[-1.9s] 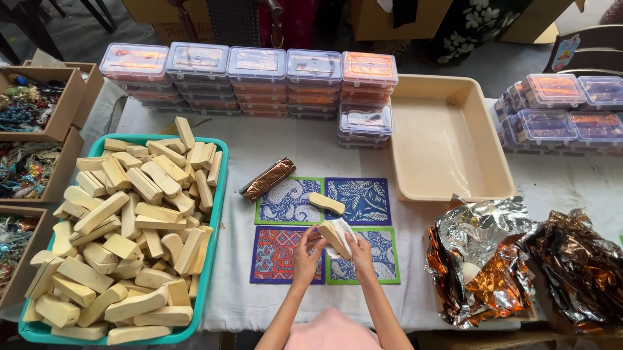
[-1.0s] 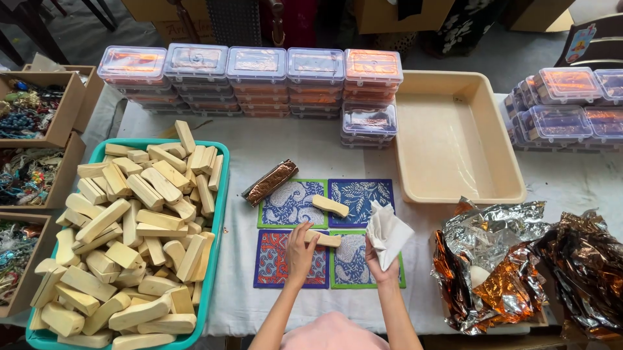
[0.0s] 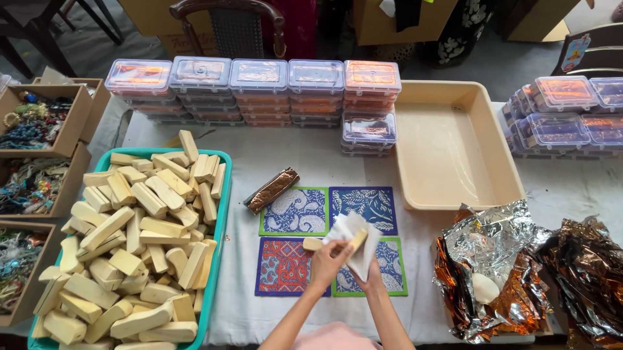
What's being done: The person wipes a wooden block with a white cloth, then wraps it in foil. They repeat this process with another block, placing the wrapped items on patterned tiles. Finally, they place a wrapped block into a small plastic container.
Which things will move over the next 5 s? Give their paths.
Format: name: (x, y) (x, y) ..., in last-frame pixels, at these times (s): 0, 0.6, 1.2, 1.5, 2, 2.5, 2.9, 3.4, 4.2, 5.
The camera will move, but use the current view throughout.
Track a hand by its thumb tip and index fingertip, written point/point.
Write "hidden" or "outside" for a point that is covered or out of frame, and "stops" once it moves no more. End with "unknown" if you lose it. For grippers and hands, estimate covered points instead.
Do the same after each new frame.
white cloth: (354, 241) (349, 242) (357, 248) (367, 242) (338, 252) (371, 244) (352, 248) (353, 252) (373, 241) (357, 252)
pale wooden block: (354, 241) (349, 253) (340, 254) (367, 267) (330, 233) (361, 262) (348, 256) (337, 251) (365, 263) (339, 257)
left hand: (348, 244)/(343, 241) (353, 267)/(327, 239) (338, 253)/(336, 239) (369, 284)/(366, 263) (340, 262)/(320, 235) (347, 263)/(345, 252) (353, 269)/(333, 243) (336, 252)/(325, 236) (362, 281)/(357, 257) (342, 256)/(333, 238)
right hand: (370, 241)/(356, 234) (361, 240)/(351, 236) (358, 242)/(353, 242) (373, 244)/(365, 241) (346, 248)/(340, 252) (377, 243)/(371, 240) (360, 246)/(354, 240) (356, 245)/(347, 245) (377, 242)/(364, 239) (360, 244)/(353, 243)

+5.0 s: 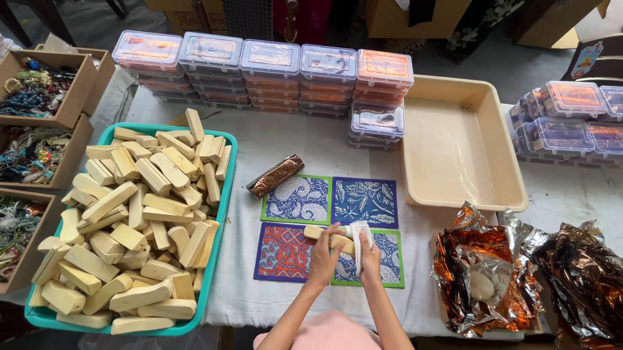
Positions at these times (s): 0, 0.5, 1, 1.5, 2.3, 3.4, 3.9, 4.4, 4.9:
white cloth: (359, 240) (372, 228) (345, 233) (367, 235) (348, 236) (346, 233) (348, 233) (378, 235) (372, 234)
pale wooden block: (316, 232) (316, 232) (316, 232) (316, 232) (316, 232) (316, 232) (316, 232) (316, 232) (329, 246)
pale wooden block: (343, 244) (366, 250) (349, 227) (357, 247) (335, 232) (351, 228) (330, 232) (350, 238) (341, 226)
left hand: (346, 243)/(338, 224) (366, 264)/(365, 241) (349, 253)/(329, 225) (351, 250)/(351, 237) (350, 256)/(321, 223) (350, 255)/(328, 228) (337, 241)/(320, 223) (339, 237)/(328, 233) (324, 252)/(317, 235)
right hand: (363, 232)/(356, 232) (379, 231)/(365, 229) (358, 233)/(344, 230) (373, 236)/(364, 235) (352, 236)/(345, 237) (359, 235)/(346, 230) (356, 234)/(348, 231) (390, 239)/(381, 234) (391, 237)/(374, 232)

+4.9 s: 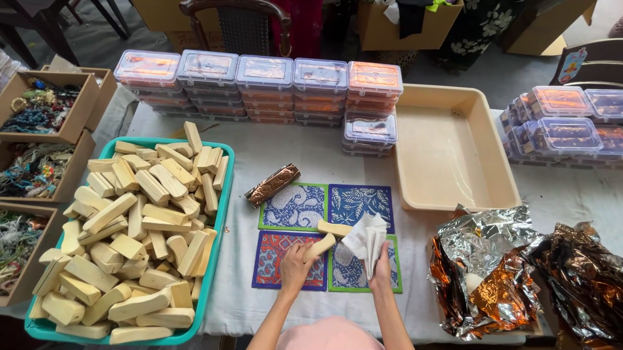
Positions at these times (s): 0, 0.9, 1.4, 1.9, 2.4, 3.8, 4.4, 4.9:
white cloth: (367, 239) (335, 246) (377, 248) (347, 245) (242, 236) stops
pale wooden block: (319, 247) (322, 231) (349, 253) (342, 250) (326, 250) (339, 228) (356, 225) (349, 232)
pale wooden block: (334, 228) (334, 228) (334, 228) (334, 228) (334, 228) (346, 225) (364, 225) (356, 231)
left hand: (320, 258)/(312, 242) (338, 259)/(319, 226) (340, 261)/(336, 246) (343, 258)/(336, 244) (243, 254)/(230, 252) (319, 285)/(318, 260) (325, 295)/(323, 254) (329, 279)/(326, 256)
right hand: (387, 242)/(370, 238) (341, 246)/(335, 241) (384, 249)/(379, 245) (364, 248)/(355, 238) (343, 250)/(337, 243) (343, 235)/(354, 223) (362, 233)/(368, 228) (356, 239)/(361, 232)

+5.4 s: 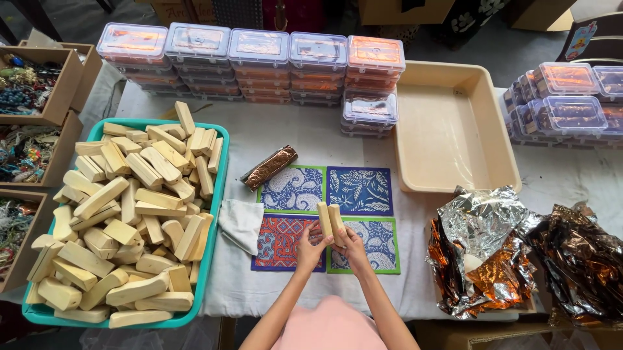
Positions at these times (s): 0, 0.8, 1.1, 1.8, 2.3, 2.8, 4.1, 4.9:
left hand: (332, 236)/(319, 221) (327, 235)/(320, 221) (319, 233)/(323, 224) (331, 243)/(326, 220) (327, 242)/(319, 225) (326, 248)/(318, 226) (313, 233)/(319, 213) (319, 232)/(319, 213)
right hand: (340, 229)/(336, 224) (343, 232)/(341, 227) (343, 232)/(341, 227) (343, 233)/(340, 225) (336, 238)/(332, 240) (345, 233)/(345, 208) (340, 234)/(341, 218) (341, 232)/(340, 216)

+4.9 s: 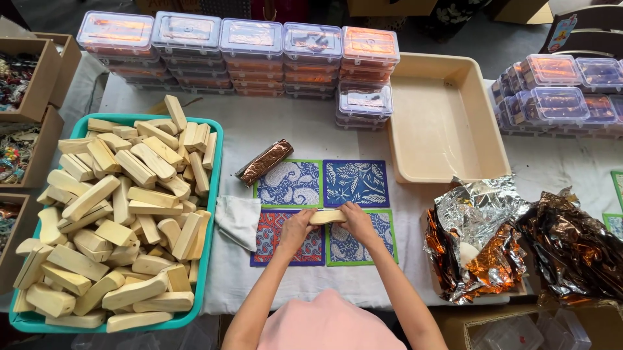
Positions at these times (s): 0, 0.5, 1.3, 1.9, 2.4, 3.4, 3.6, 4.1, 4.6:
pale wooden block: (327, 216) (324, 217) (319, 219) (307, 217) stops
pale wooden block: (327, 221) (324, 221) (321, 224) (309, 223) stops
left hand: (316, 227)/(315, 209) (313, 229)/(314, 209) (333, 214)/(322, 202) (456, 248)/(466, 243) (452, 248)/(453, 248) (470, 235)/(470, 233) (454, 244)/(457, 242) (453, 255)/(455, 255) (485, 251)/(488, 253)
right hand: (338, 226)/(337, 211) (336, 226)/(336, 211) (474, 242)/(474, 236) (465, 257)/(465, 242) (463, 257)/(472, 238) (471, 248)/(468, 234) (463, 253)/(465, 234) (459, 256)/(463, 234) (469, 260)/(468, 234)

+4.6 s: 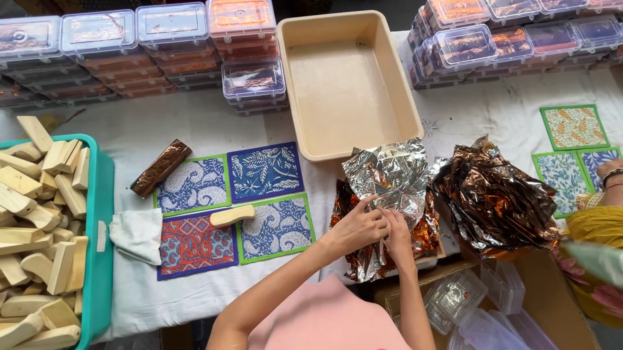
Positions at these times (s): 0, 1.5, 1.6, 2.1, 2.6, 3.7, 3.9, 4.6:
silver and copper foil sheet: (387, 178) (256, 199) (251, 202) (255, 223) (245, 214) (240, 222) (235, 223) (224, 184)
left hand: (377, 227)/(381, 228) (294, 246)/(291, 243) (291, 247)/(289, 246) (269, 240)/(255, 223) (265, 255)/(253, 248) (224, 231)/(211, 214) (210, 228)/(175, 214) (219, 233)/(230, 214)
right hand: (386, 234)/(381, 208) (302, 244)/(303, 220) (300, 246)/(302, 226) (295, 230)/(299, 205) (288, 221)/(291, 209) (262, 228)/(269, 210) (258, 239)/(262, 221) (248, 226)/(262, 200)

